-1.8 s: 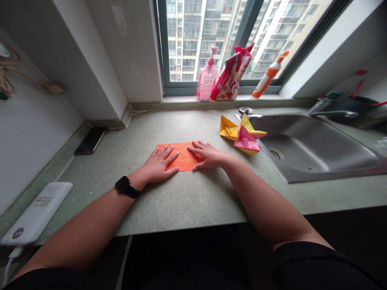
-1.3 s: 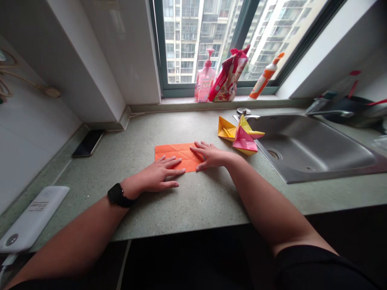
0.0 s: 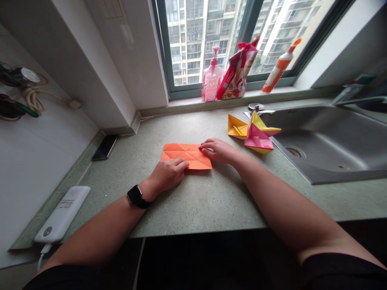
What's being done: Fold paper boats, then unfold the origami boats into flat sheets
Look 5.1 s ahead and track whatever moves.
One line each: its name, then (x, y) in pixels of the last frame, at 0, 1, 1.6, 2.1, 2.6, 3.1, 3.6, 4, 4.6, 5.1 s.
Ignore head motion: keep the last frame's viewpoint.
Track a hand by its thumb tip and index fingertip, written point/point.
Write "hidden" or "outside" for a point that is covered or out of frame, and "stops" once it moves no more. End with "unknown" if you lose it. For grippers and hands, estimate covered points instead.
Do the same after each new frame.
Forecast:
left hand: (183, 171)/(188, 169) (173, 153)/(168, 160) (171, 150)/(169, 152) (171, 161)/(174, 162) (166, 161)/(171, 161) (171, 161)/(174, 158) (174, 160)/(172, 151) (178, 162)/(183, 157) (180, 165)/(185, 158) (184, 165)/(185, 152)
right hand: (201, 151)/(197, 152) (206, 138)/(207, 140) (197, 153)/(197, 150) (201, 151)/(202, 151) (207, 161)/(195, 161) (201, 158)/(196, 158) (199, 155)/(200, 137) (198, 155)/(196, 147) (187, 166)/(184, 155) (183, 166)/(183, 150)

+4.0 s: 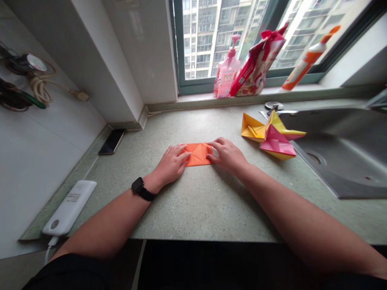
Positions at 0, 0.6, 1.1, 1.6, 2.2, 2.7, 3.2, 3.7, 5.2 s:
left hand: (186, 162)/(191, 157) (187, 165)/(194, 157) (192, 165)/(193, 152) (191, 165)/(192, 152) (195, 166)/(195, 153) (189, 164)/(189, 152) (181, 152)/(181, 143) (201, 165)/(202, 152) (182, 152)/(182, 149)
right hand: (207, 155)/(206, 147) (195, 166)/(192, 154) (191, 166)/(191, 149) (205, 165)/(201, 149) (205, 156)/(201, 150) (202, 165)/(199, 150) (202, 165)/(198, 150) (199, 165)/(198, 149) (206, 170)/(201, 161)

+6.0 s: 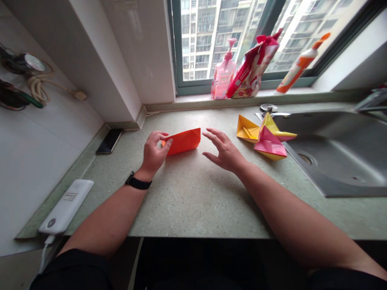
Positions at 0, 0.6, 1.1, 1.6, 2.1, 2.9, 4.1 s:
orange origami paper: (182, 142) (185, 150) (189, 151) stops
left hand: (170, 139)/(167, 143) (189, 167)/(190, 164) (191, 166)/(188, 170) (195, 165)/(193, 168) (195, 167)/(196, 164) (195, 169)/(199, 164) (203, 172)/(204, 162)
right hand: (204, 152)/(201, 132) (204, 161)/(200, 165) (209, 159)/(203, 156) (207, 153)/(201, 149) (204, 151)/(199, 148) (198, 162)/(200, 142) (203, 155)/(202, 146)

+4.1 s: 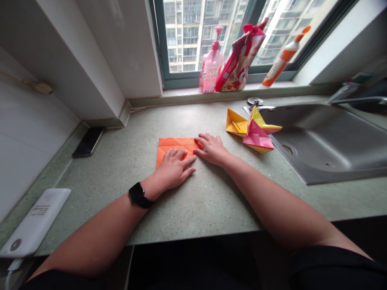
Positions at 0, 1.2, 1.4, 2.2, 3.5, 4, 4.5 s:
left hand: (194, 170)/(195, 159) (163, 162)/(172, 164) (163, 160)/(170, 164) (171, 160)/(172, 159) (182, 170)/(181, 168) (186, 183)/(188, 179) (173, 172)/(175, 173)
right hand: (194, 151)/(193, 142) (195, 150)/(194, 144) (196, 150)/(191, 141) (190, 160)/(187, 163) (189, 162)/(185, 164) stops

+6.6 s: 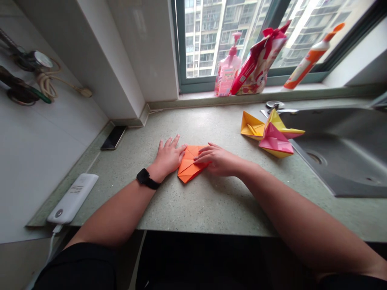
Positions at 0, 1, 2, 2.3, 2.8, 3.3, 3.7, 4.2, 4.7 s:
orange origami paper: (191, 162) (196, 158) (196, 161) (195, 161) (198, 161) (198, 161) (202, 161) stops
left hand: (183, 154)/(186, 148) (189, 168)/(194, 164) (186, 159)/(184, 160) (184, 159)/(186, 156) (191, 163)/(199, 164) (191, 164)/(198, 165) (190, 163)/(198, 165) (187, 164)/(197, 167) (191, 165)/(200, 166)
right hand: (206, 166)/(193, 167) (204, 165)/(197, 169) (204, 158)/(198, 156) (205, 157)/(200, 154) (203, 157)/(201, 152) (197, 161)/(198, 151) (208, 161)/(210, 142) (221, 160)/(216, 142) (215, 151)/(202, 155)

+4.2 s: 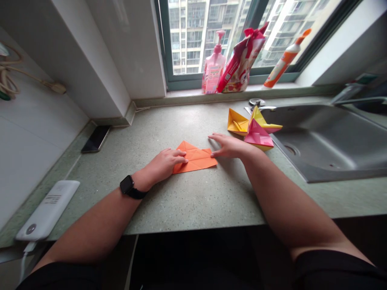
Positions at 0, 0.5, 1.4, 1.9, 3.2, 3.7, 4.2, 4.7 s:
orange origami paper: (192, 158) (191, 157) (185, 158) (186, 158) (191, 147) (177, 145) (184, 150) (185, 153)
left hand: (177, 162)/(187, 165) (181, 163)/(190, 164) (163, 167)/(165, 170) (170, 176)/(172, 170) (183, 159)/(186, 148) (181, 163)/(184, 153) (179, 165)/(187, 161) (178, 164)/(181, 166)
right hand: (211, 157)/(205, 139) (204, 148)/(192, 153) (195, 156)/(188, 159) (197, 155)/(188, 159) (192, 139)/(189, 139) (198, 149)/(191, 142) (194, 158)/(189, 162) (194, 161)/(188, 163)

